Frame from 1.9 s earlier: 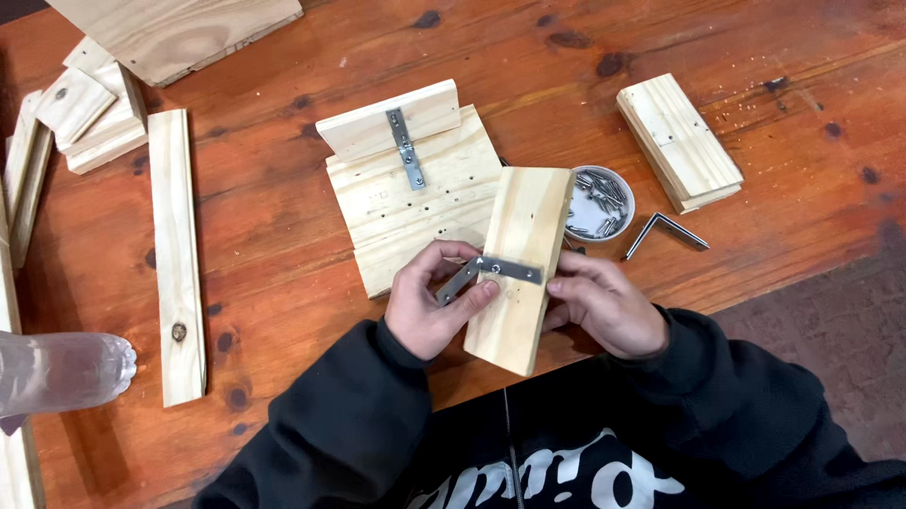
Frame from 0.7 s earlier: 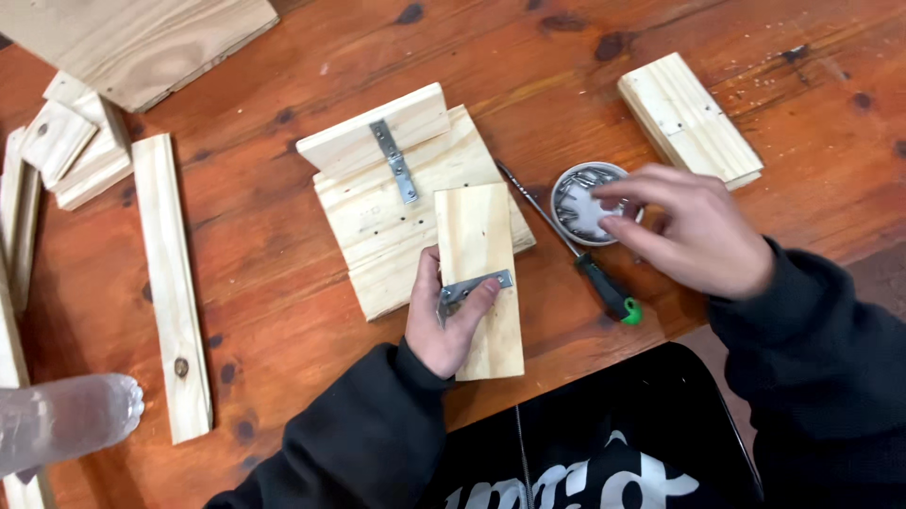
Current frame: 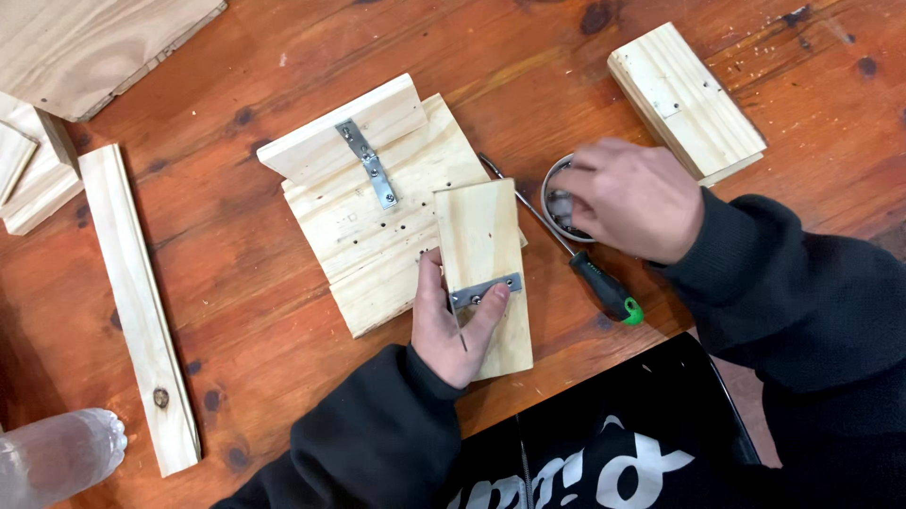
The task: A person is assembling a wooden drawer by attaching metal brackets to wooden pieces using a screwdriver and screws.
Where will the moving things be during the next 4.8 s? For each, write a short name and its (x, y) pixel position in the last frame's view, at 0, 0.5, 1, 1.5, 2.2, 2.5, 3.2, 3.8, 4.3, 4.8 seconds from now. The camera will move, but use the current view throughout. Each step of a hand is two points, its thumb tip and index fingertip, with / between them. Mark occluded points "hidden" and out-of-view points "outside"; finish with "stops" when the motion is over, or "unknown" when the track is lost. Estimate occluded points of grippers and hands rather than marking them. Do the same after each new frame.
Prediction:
wooden side panel with metal bracket: (484, 277) (487, 274) (488, 273) (485, 271) (479, 266) (454, 264) (293, 235) (300, 227) (305, 238) (304, 237)
black and green screwdriver: (580, 262) (580, 262) (580, 262) (580, 262) (580, 262) (577, 255) (584, 296) (557, 298) (553, 309) (549, 302)
small metal screw: hidden (509, 281) (507, 281) (509, 279) (508, 272) (487, 266) (338, 243) (344, 237) stops
left hand: (504, 283)/(473, 251) (506, 288)/(472, 246) (499, 285)/(474, 243) (498, 285)/(471, 238) (493, 277)/(463, 233) (468, 277)/(430, 231) (321, 262)/(255, 230) (335, 259)/(274, 235) (342, 261)/(277, 245) (344, 262)/(277, 244)
right hand: (575, 203)/(566, 193) (522, 276)/(512, 274) (523, 276)/(516, 283) (518, 288)/(513, 282) (549, 279)/(545, 262) (582, 287)/(583, 239) (589, 302)/(589, 281) (568, 296)/(558, 286) (562, 311)/(557, 294) (557, 314)/(555, 288)

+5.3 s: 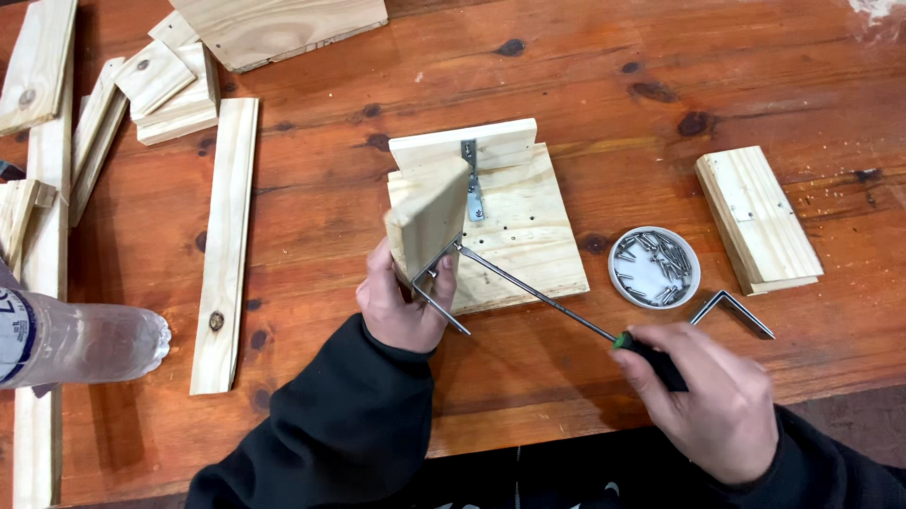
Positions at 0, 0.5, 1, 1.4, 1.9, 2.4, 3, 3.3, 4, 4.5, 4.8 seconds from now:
wooden side panel with metal bracket: (428, 226) (427, 231) (423, 229) (423, 231) (426, 235) (432, 236) (443, 238) (451, 245) (443, 235) (430, 232) (447, 238)
black and green screwdriver: (621, 341) (614, 338) (616, 336) (615, 333) (622, 332) (611, 340) (607, 341) (604, 345) (612, 345) (647, 301) (621, 290)
small metal screw: (459, 246) (457, 245) (456, 245) (456, 246) (455, 248) (457, 249) (459, 248) (464, 255) (463, 250) (466, 244) (478, 251)
left hand: (444, 260)/(401, 232) (446, 263)/(401, 238) (444, 262)/(401, 243) (443, 265)/(399, 248) (446, 267)/(400, 248) (446, 266)/(406, 248) (451, 267)/(415, 250) (452, 269)/(420, 253) (451, 264)/(410, 244) (451, 255)/(412, 215) (463, 256)/(430, 211)
right hand: (618, 355)/(635, 334) (614, 347)/(625, 336) (619, 343)/(620, 330) (608, 342)/(625, 325) (609, 341)/(633, 326) (599, 353)/(617, 325) (602, 351)/(605, 321) (608, 354)/(597, 335) (606, 361)/(609, 332) (644, 308)/(649, 288) (620, 302)/(628, 287)

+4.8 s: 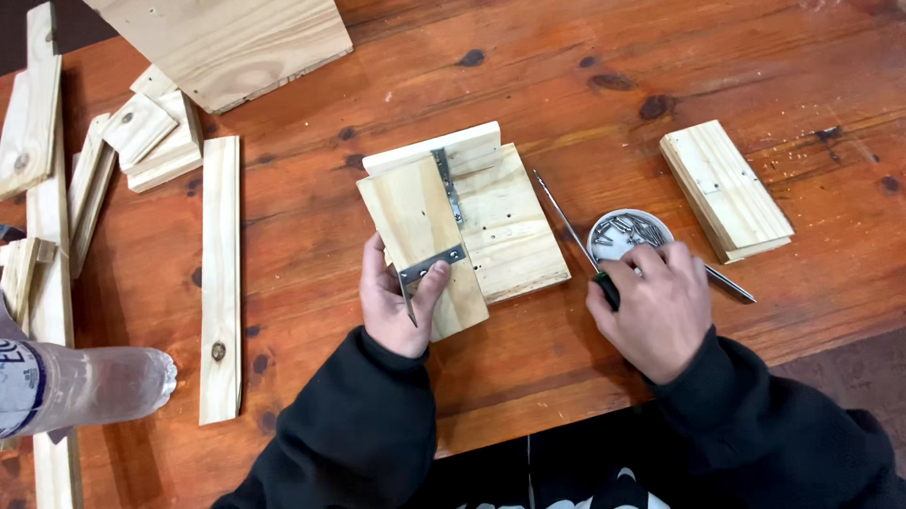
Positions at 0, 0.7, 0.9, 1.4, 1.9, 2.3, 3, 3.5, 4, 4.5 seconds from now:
wooden side panel with metal bracket: (423, 246) (445, 260) (456, 265) (471, 267) (603, 209) (599, 219) (561, 243) stops
black and green screwdriver: (599, 274) (609, 323) stops
wooden drawer base with upright wall: (484, 219) (484, 219) (484, 219) (484, 219) (484, 219) (453, 224) (476, 265) stops
small metal screw: (454, 254) (473, 269) (483, 275) hidden hidden hidden hidden hidden hidden hidden
left hand: (440, 261)/(405, 223) (462, 273)/(431, 230) (469, 282)/(445, 239) (475, 287)/(451, 234) (431, 256)/(393, 220) (463, 284)/(442, 239) (472, 335)/(455, 297) (514, 306)/(495, 284) (508, 305)/(494, 284) (507, 299)/(494, 284)
right hand: (600, 287)/(606, 271) (560, 265)/(583, 213) (503, 308)/(508, 233) (493, 287)/(496, 239) (617, 224)/(636, 181) (605, 226)/(629, 190) (552, 244)/(549, 169) (546, 252)/(542, 179) (531, 262)/(541, 181) (538, 248)/(533, 177)

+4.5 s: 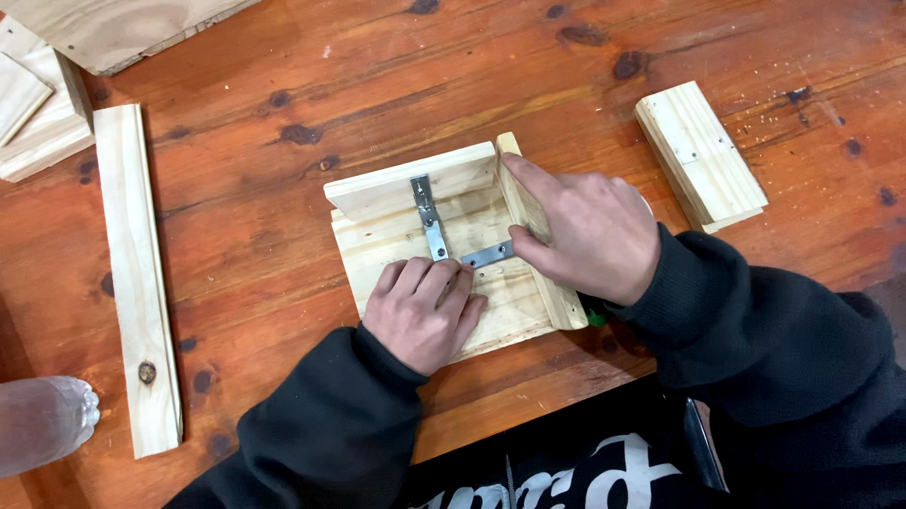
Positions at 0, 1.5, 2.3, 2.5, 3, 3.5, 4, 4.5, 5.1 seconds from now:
black and green screwdriver: (593, 312) (593, 312) (593, 312) (593, 312) (593, 312) (593, 312) (582, 248) (765, 171) (584, 193)
left hand: (483, 289)/(468, 273) (482, 294)/(470, 275) (482, 286)/(465, 271) (476, 287)/(466, 271) (478, 289)/(468, 269) (481, 285)/(469, 266) (505, 286)/(500, 263) (517, 299)/(498, 255) (515, 301)/(497, 252)
right hand: (515, 231)/(507, 150) (591, 218)/(580, 212) (500, 243)/(523, 251) (497, 229)/(510, 243) (483, 213)/(513, 237) (582, 228)/(594, 224) (611, 296)/(614, 254) outside/(856, 113) (629, 180)/(658, 82)

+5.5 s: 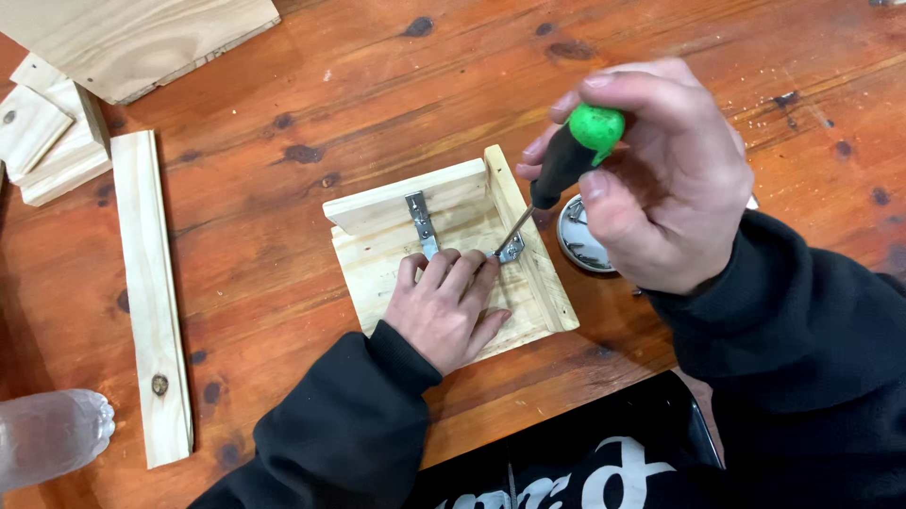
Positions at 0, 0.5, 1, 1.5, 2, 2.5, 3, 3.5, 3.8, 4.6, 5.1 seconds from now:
black and green screwdriver: (546, 192) (535, 202) (542, 192) (537, 188) (535, 186) (532, 192) (537, 183) (526, 204) (538, 202) (673, 173) (593, 256)
left hand: (510, 310)/(491, 260) (508, 313)/(493, 262) (508, 310)/(491, 263) (506, 308)/(492, 264) (503, 306)/(488, 268) (503, 307)/(490, 265) (503, 306)/(488, 266) (504, 307)/(488, 265) (504, 304)/(489, 265) (479, 367)/(464, 297) (494, 349)/(479, 289)
right hand: (589, 167)/(590, 94) (538, 202)/(589, 121) (563, 177)/(585, 112) (502, 190)/(558, 108) (518, 179)/(562, 84) (516, 179)/(544, 108) (524, 166)/(568, 70) (531, 199)/(553, 110) (536, 192)/(595, 116) (761, 248)/(717, 219) (597, 301)/(633, 307)

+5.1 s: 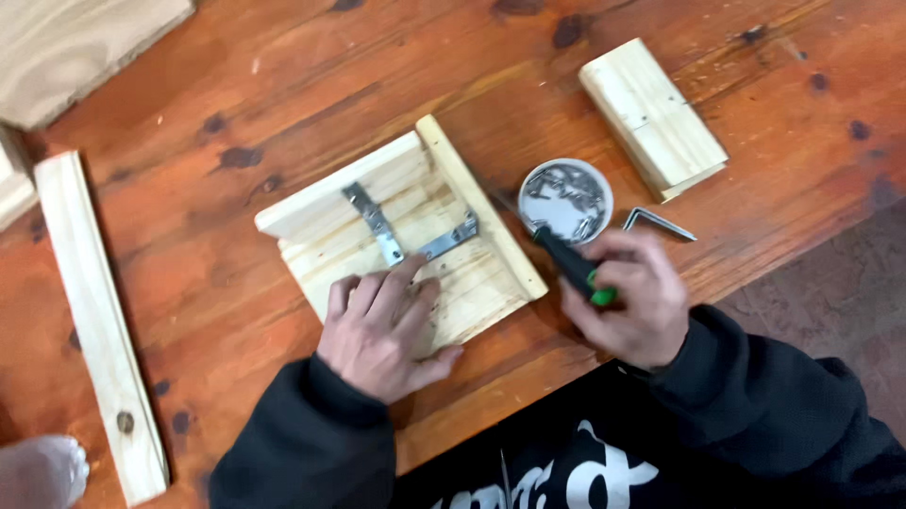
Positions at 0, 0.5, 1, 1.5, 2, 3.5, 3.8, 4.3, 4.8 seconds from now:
black and green screwdriver: (545, 238) (541, 254) (531, 289) stops
small metal screw: hidden hidden hidden (527, 188) hidden hidden hidden hidden (397, 264)
left hand: (459, 343)/(436, 283) (469, 342)/(435, 286) (466, 343)/(435, 287) (463, 342)/(431, 283) (457, 348)/(424, 284) (447, 348)/(420, 288) (449, 349)/(422, 290) (449, 345)/(422, 287) (463, 356)/(418, 271)
right hand: (561, 281)/(596, 284) (550, 286)/(571, 271) (537, 202)/(536, 195) (543, 190)/(537, 183) (474, 241)/(476, 236) (432, 247)/(443, 246) (429, 251)/(441, 250) (424, 258)/(437, 250) (423, 261)/(444, 230)

